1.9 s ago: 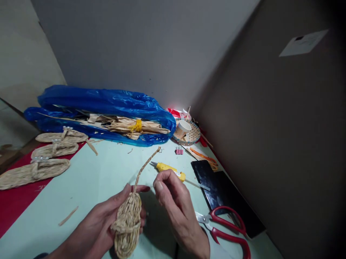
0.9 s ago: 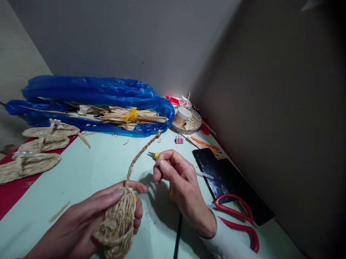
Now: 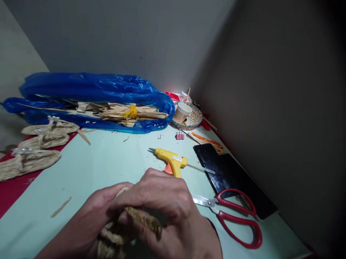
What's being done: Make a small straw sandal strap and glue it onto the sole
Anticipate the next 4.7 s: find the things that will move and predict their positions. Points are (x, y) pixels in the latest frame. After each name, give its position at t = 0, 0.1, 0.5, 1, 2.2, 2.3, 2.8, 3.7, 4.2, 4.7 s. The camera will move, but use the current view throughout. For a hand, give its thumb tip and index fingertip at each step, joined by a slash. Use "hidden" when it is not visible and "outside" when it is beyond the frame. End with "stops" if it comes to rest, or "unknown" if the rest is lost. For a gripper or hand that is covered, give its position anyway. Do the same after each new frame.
small woven straw sandal with twisted strap: (115, 234) (112, 224) (112, 197) (112, 195) (120, 190) (123, 189) (127, 186) (128, 189) (128, 189) (123, 192)
right hand: (118, 211)/(99, 216) (113, 224)/(87, 223) (90, 244)/(89, 229) (86, 237)/(108, 230) (129, 188)/(136, 196) (128, 190)/(135, 196) (133, 212)/(128, 217) (136, 206)/(136, 212) (131, 212)/(131, 212) (132, 216)/(132, 212)

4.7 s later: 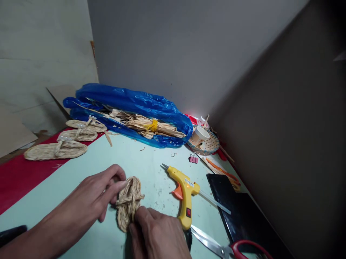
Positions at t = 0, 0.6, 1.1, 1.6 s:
left hand: (130, 179)/(123, 188) (136, 183)/(131, 180) (135, 190)/(132, 183) (124, 190)/(131, 182)
right hand: (129, 236)/(131, 230) (142, 208)/(135, 212) (144, 210)/(132, 210) (124, 219)/(130, 217)

